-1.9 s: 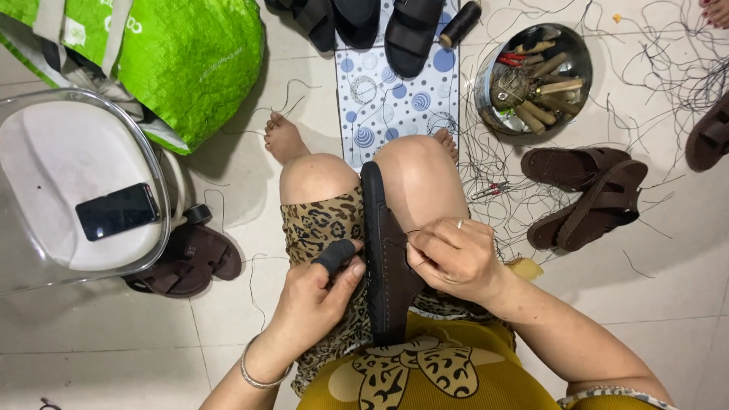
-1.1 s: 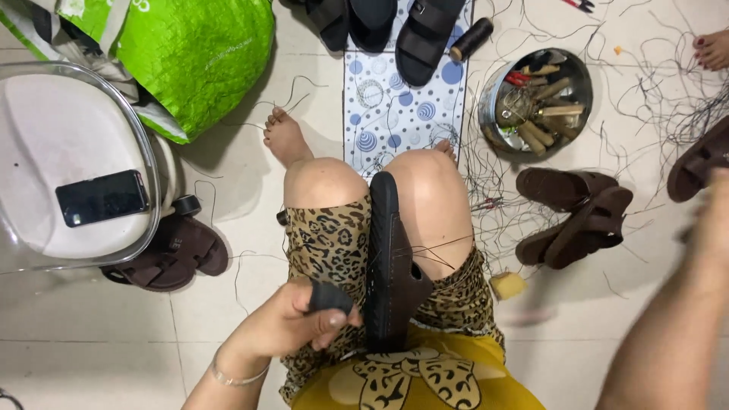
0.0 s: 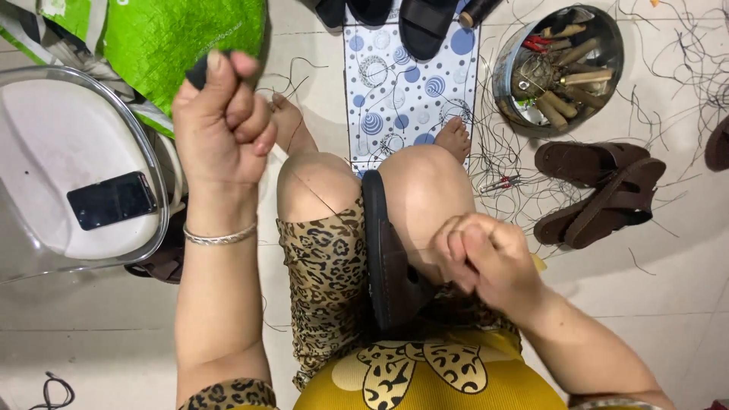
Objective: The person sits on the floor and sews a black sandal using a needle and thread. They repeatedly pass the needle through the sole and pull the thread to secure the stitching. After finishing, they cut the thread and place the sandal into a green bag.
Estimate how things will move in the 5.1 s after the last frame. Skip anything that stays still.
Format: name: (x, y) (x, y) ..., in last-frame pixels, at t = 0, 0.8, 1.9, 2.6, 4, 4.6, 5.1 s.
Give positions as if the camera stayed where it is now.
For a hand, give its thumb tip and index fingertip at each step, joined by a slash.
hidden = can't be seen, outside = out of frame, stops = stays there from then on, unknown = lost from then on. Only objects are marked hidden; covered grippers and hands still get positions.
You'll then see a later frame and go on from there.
black-soled sandal with brown strap: (386, 254) (395, 274) (390, 269) (384, 263) stops
stitching awl needle: hidden (424, 262) (413, 253) (494, 253) (456, 270) (462, 273) (466, 276)
black sewing thread: (319, 198) (452, 241) hidden (436, 243) (420, 271) (433, 236) (347, 205)
left hand: (215, 62)/(253, 76) (383, 298)/(377, 193) (367, 259)/(361, 266) (409, 280)/(404, 284) (397, 329)/(376, 332) (346, 303)/(358, 308) (324, 172)/(340, 145)
right hand: (471, 242)/(461, 278) (450, 284)/(408, 262) (418, 265)/(408, 228) (469, 268)/(463, 255) (430, 279)/(415, 280) (594, 168)/(614, 137) (425, 280)/(414, 242)

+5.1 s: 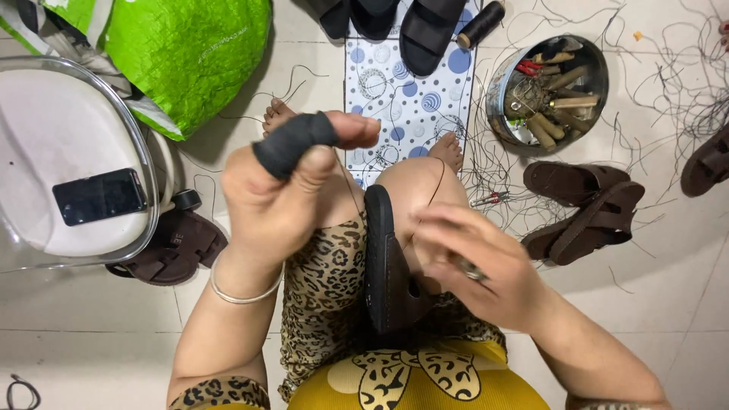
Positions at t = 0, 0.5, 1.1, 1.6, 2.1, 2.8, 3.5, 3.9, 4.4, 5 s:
stitching awl needle: (465, 268) (445, 260) (426, 253) (438, 250) (414, 240) (484, 258) (468, 277) (459, 288) (548, 179) (439, 245)
black sewing thread: (351, 194) (326, 189) (449, 223) (449, 223) (440, 232) (425, 247) (435, 241) (336, 181) (309, 201) (283, 184)
left hand: (334, 153)/(349, 129) (253, 70)/(288, 92) (377, 286)/(369, 185) (383, 279)/(376, 198) (360, 288)/(359, 274) (359, 244)/(347, 216) (343, 310)/(345, 319) (299, 128)/(302, 113) (206, 138)/(192, 145) (380, 284)/(382, 193)
right hand: (424, 272)/(414, 234) (438, 243)/(440, 266) (450, 273)/(408, 250) (457, 273)/(409, 240) (416, 252)/(416, 225) (467, 274)/(458, 264) (725, 114)/outside (425, 287)/(422, 281) (518, 187)/(527, 132) (454, 267)/(404, 242)

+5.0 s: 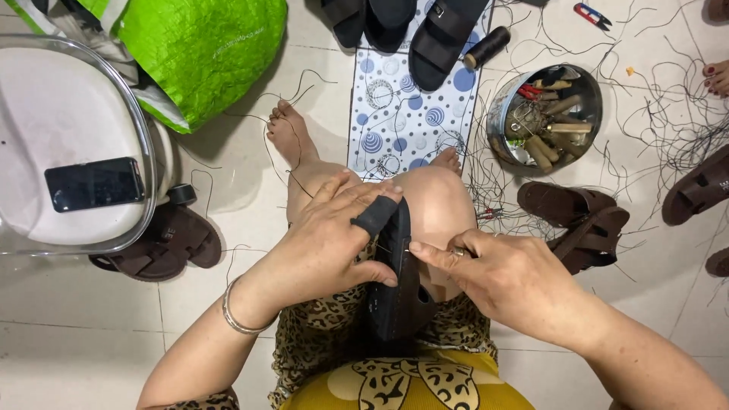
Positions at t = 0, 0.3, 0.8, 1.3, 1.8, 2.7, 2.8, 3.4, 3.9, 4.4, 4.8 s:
stitching awl needle: (449, 252) (449, 250) (433, 241) (547, 250) (429, 263) (474, 278) (467, 272) (435, 243) (451, 252) (425, 240) (423, 244)
black sewing thread: (298, 182) (298, 182) (372, 214) (450, 247) (460, 233) (349, 188) (333, 182) (445, 191) (445, 191) (451, 195) (444, 194)
left hand: (387, 287)/(396, 197) (398, 285)/(396, 196) (378, 306)/(383, 291) (354, 238)/(354, 225) (373, 259)/(382, 237) (288, 64)/(314, 59) (236, 56)/(277, 63) (376, 258)/(373, 185) (391, 282)/(393, 204) (383, 279)/(381, 261) (374, 256)/(375, 249)
right hand: (461, 275)/(415, 247) (461, 270)/(430, 239) (433, 254)/(430, 219) (528, 263)/(507, 202) (444, 251)/(439, 238) (450, 280)/(443, 282) (457, 238)/(451, 251) (453, 264)/(417, 237) (474, 277)/(424, 240) (426, 252)/(422, 223) (421, 249)/(420, 226)

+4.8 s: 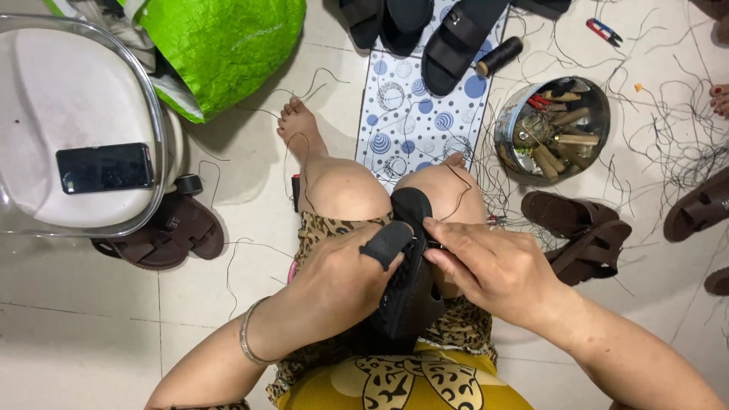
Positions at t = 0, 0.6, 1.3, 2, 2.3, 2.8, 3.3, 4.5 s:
black-soled sandal with brown strap: (410, 273) (416, 257) (417, 261) (413, 268) (413, 268) (411, 262) (393, 234) (391, 285)
stitching awl needle: (437, 243) (430, 226) (427, 224) (505, 249) (510, 244) (436, 223) hidden hidden
black sewing thread: (462, 194) (461, 182) (472, 178) (455, 220) (449, 215) hidden hidden hidden
left hand: (389, 251)/(390, 244) (341, 277)/(340, 273) (381, 241)/(386, 227) (362, 214)/(353, 188) (383, 244)/(358, 202) (442, 291)/(390, 272) (395, 273)/(368, 275) (303, 117)/(339, 113)
right hand: (434, 248)/(436, 225) (437, 232)/(437, 209) (436, 232)/(433, 212) (474, 262)/(466, 260) (470, 256)/(464, 247) (459, 214)/(456, 208) outside (461, 286)/(455, 307)

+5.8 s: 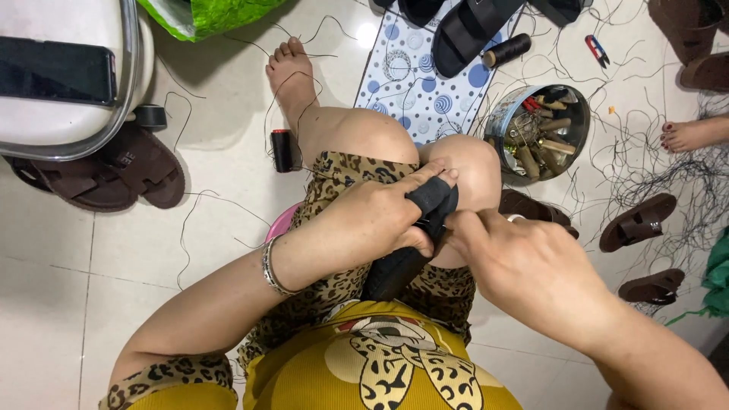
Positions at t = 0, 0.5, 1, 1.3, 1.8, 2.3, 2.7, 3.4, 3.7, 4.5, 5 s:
black-soled sandal with brown strap: (410, 248) (419, 239) (427, 228) (427, 228) (427, 228) (427, 228) (427, 228) (418, 238) (415, 242) (411, 238) (411, 238)
stitching awl needle: (449, 232) (460, 232) (543, 249) (514, 270) (641, 207) (499, 273) (490, 263) (475, 247) (434, 230) (516, 252) (462, 316)
black sewing thread: hidden hidden (474, 236) (462, 237) (433, 230) (439, 145) (377, 146) (489, 200) (489, 200) (476, 242) (471, 231)
left hand: (423, 243)/(445, 171) (398, 232)/(412, 213) (411, 246)/(405, 245) (437, 283)/(428, 286) (381, 243)/(357, 269) (456, 75)/(450, 60) (289, 25)/(307, 53) (415, 254)/(442, 177) (430, 253)/(447, 173) (410, 241)/(423, 223) (361, 191)/(355, 148)
right hand: (468, 239)/(470, 217) (460, 239)/(476, 214) (520, 266)/(511, 245) (508, 258)/(490, 261) (681, 146)/(685, 143) (461, 267)/(462, 260) (510, 184)/(513, 177) (476, 263)/(450, 234) (458, 249)/(453, 230) (543, 282)/(537, 235) (481, 305)/(479, 304)

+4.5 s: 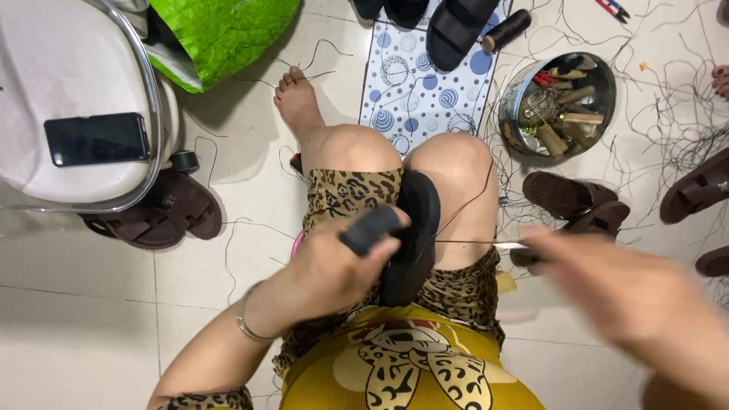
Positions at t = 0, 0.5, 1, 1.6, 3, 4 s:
stitching awl needle: (518, 245) (458, 315) (688, 213) (486, 269) hidden (517, 211)
black sewing thread: (462, 239) (458, 228) (523, 207) (399, 140) (407, 198) (407, 198)
red-handled thread snips: (504, 201) (504, 201) (504, 201) hidden (458, 189) (487, 172)
left hand: (393, 244)/(400, 225) (331, 201)/(317, 163) (390, 278)/(388, 291) (380, 25)/(405, 26) (91, 233)/(86, 243) (314, 250)/(340, 255)
right hand: (552, 274)/(538, 224) (477, 303)/(476, 302) outside (450, 275)/(448, 276) (460, 188)/(469, 192) (477, 198)/(489, 168)

